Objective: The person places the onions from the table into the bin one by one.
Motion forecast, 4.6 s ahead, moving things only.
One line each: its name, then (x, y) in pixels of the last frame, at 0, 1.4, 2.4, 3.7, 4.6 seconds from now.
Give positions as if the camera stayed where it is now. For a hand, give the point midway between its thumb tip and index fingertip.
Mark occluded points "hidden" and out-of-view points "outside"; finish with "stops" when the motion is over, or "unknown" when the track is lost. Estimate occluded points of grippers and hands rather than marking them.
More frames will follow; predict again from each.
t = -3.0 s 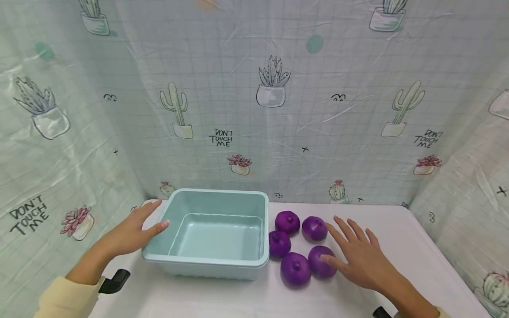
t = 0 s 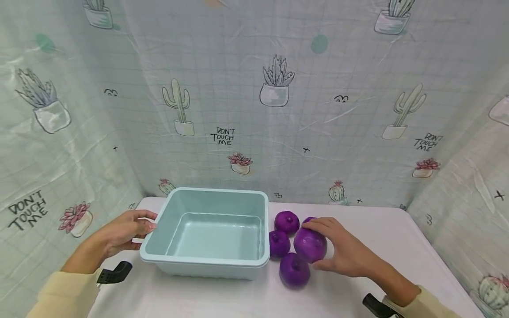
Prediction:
purple onion: (310, 245) (243, 222) (210, 212) (197, 217) (193, 221)
right hand: (306, 248) (238, 225) (205, 214) (192, 219) (189, 222)

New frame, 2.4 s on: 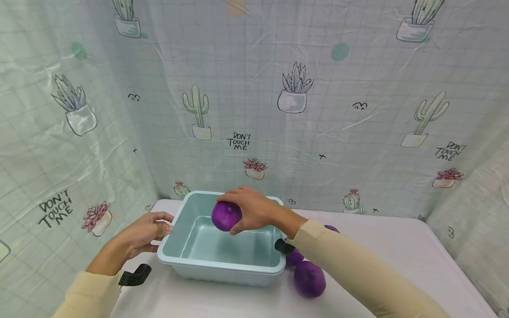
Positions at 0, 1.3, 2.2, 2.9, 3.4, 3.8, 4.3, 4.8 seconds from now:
purple onion: (227, 216) (213, 220) (208, 224) (208, 230) (213, 235) stops
right hand: (221, 218) (207, 223) (204, 225) (204, 231) (210, 224) (238, 220) (302, 256) (309, 282)

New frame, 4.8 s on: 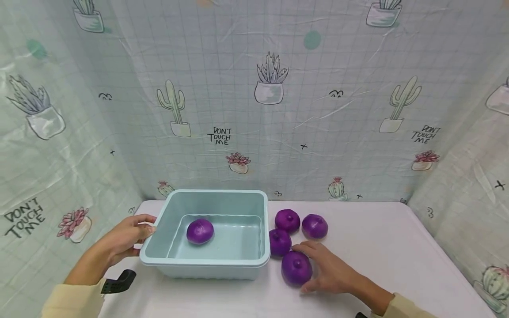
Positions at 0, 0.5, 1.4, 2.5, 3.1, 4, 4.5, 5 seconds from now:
purple onion: (297, 269) (297, 269) (295, 265) (269, 256) (252, 250) (223, 237) (206, 231) (190, 232)
right hand: (294, 271) (291, 274) (292, 270) (267, 261) (250, 255) (220, 242) (204, 235) (186, 235)

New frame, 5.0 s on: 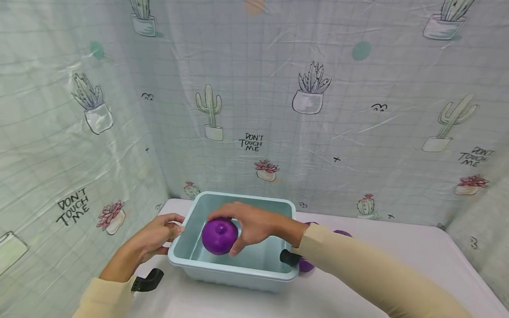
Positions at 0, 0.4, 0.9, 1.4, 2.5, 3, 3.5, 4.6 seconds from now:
purple onion: (220, 236) (215, 244) (213, 250) (209, 250) (212, 257) stops
right hand: (216, 239) (212, 249) (210, 254) (207, 253) (249, 223) (330, 234) (339, 244) (336, 237)

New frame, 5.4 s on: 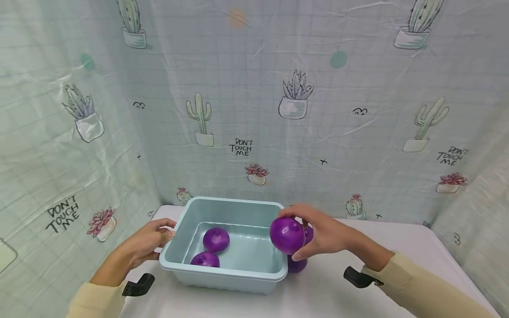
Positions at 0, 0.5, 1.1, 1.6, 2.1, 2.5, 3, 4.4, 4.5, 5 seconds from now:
purple onion: (287, 235) (248, 236) (223, 241) (221, 249) (221, 251) (223, 255) (223, 259) (234, 262) stops
right hand: (283, 239) (244, 241) (221, 247) (219, 254) (222, 257) (222, 261) (224, 264) (308, 230) (308, 233) (299, 237)

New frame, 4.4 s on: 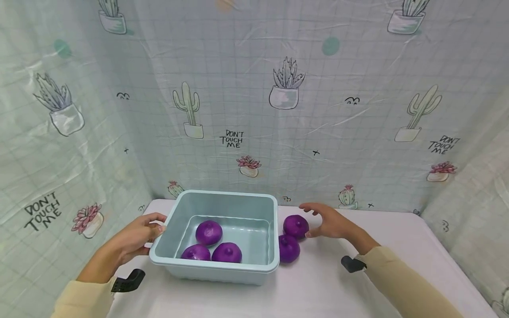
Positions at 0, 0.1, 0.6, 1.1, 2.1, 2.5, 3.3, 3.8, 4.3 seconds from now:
purple onion: (296, 227) (296, 227) (295, 227) (301, 227) (276, 215) (254, 212) (233, 219) (232, 222) (232, 225)
right hand: (300, 223) (300, 225) (292, 230) (297, 229) (272, 217) (251, 214) (230, 223) (229, 227) (229, 228)

